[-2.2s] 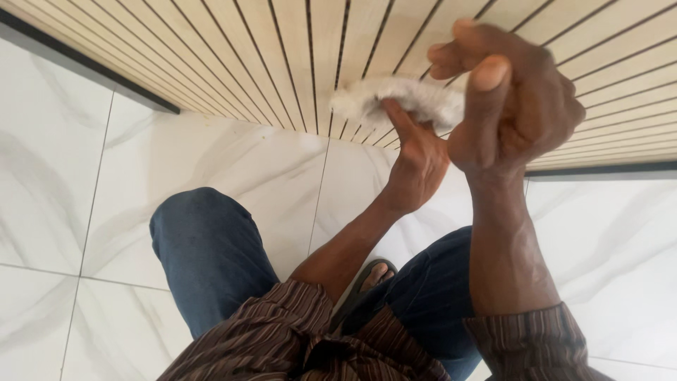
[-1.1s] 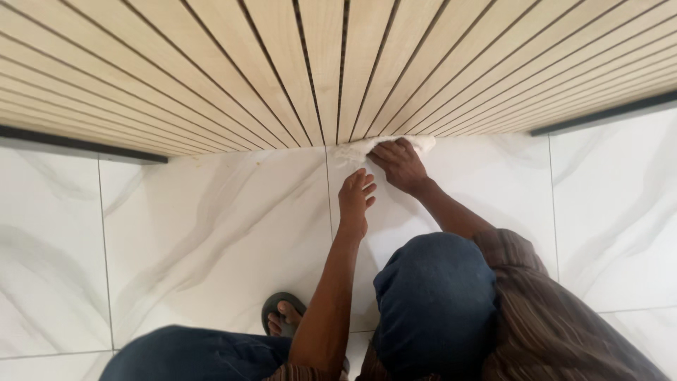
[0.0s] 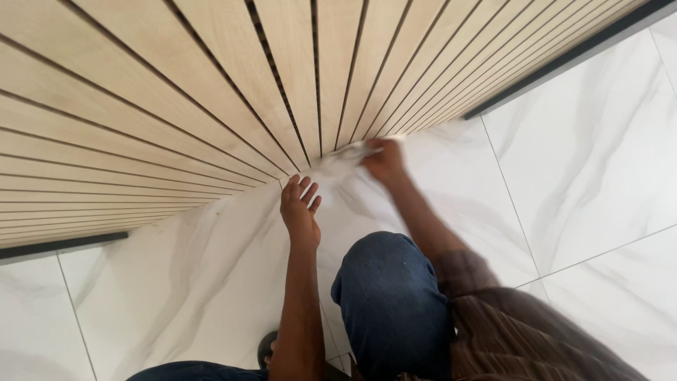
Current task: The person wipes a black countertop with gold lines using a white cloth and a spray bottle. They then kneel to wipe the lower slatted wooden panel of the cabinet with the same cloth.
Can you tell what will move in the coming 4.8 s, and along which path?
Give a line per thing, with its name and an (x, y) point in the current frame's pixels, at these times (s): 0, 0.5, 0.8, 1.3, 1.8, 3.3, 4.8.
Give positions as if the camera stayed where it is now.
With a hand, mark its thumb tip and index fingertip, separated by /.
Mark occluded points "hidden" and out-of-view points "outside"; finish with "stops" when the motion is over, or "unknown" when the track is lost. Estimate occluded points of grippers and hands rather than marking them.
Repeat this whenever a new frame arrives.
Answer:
white cloth: (354, 155) (363, 133) (407, 106) (418, 77) (503, 45) (252, 100) outside
left hand: (292, 183)/(297, 177) (293, 188)/(306, 179) (273, 186)/(291, 175) (274, 185)/(292, 171) (250, 183)/(278, 164) (236, 146)/(260, 99) unknown
right hand: (377, 141)/(371, 138) (353, 145)/(357, 136) (375, 136)/(383, 125) (354, 115)/(393, 90) (465, 74)/(511, 65) (238, 121)/(195, 122) unknown

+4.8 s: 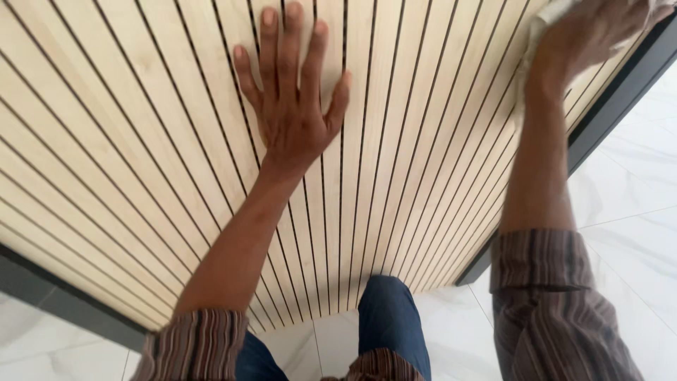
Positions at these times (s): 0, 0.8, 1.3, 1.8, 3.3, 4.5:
white cloth: (545, 26) (534, 103) (528, 144) hidden (356, 116) outside
left hand: (344, 70)/(318, 29) (473, 135)/(480, 120) (469, 137)/(472, 126) (435, 156)/(458, 135) (264, 164)/(219, 150) outside

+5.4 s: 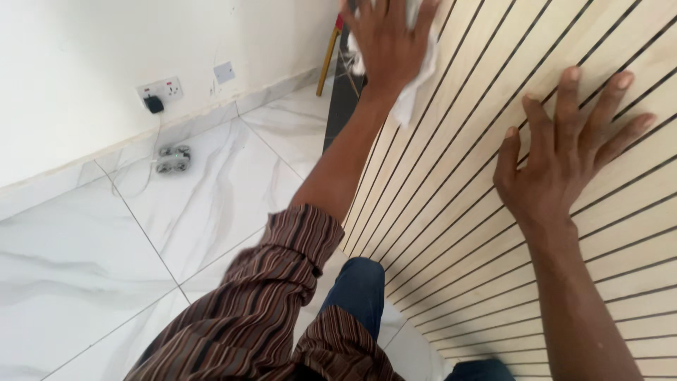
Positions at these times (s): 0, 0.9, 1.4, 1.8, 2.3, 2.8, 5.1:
white cloth: (407, 66) (321, 246) (358, 253) (412, 172) (430, 189) (620, 135) outside
left hand: (428, 9)/outside (292, 225)/(298, 234) (327, 232)/(335, 240) (456, 159)/(418, 139) (456, 196)/(448, 165) outside (661, 230)/outside
right hand: (529, 139)/(533, 110) (457, 192)/(462, 158) (448, 181)/(455, 150) (497, 188)/(497, 168) (606, 325)/(640, 302) (593, 314)/(632, 292) outside

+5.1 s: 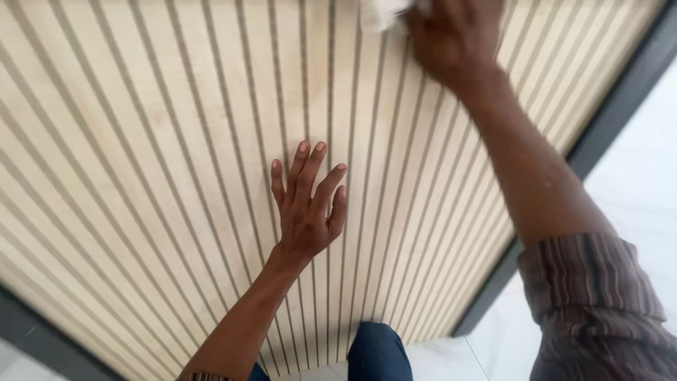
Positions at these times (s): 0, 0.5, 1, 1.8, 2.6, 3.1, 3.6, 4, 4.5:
white cloth: (387, 13) (451, 172) (478, 239) (398, 238) (270, 219) outside hidden hidden hidden
left hand: (339, 184)/(342, 167) (355, 188)/(358, 172) (370, 235)/(358, 209) (313, 286)/(284, 271) (254, 332)/(197, 324) outside unknown

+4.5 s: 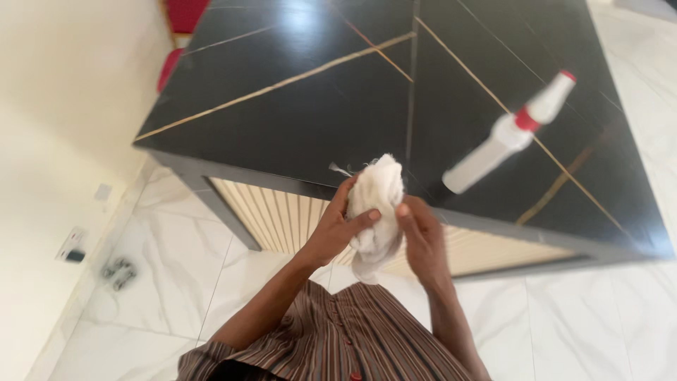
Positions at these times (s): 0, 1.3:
white cloth: (377, 212) (248, 104)
white spray bottle with red collar: (506, 138) (307, 68)
left hand: (380, 216)/(369, 177) (247, 108)/(235, 76)
right hand: (409, 210)/(404, 198) (271, 104)/(300, 87)

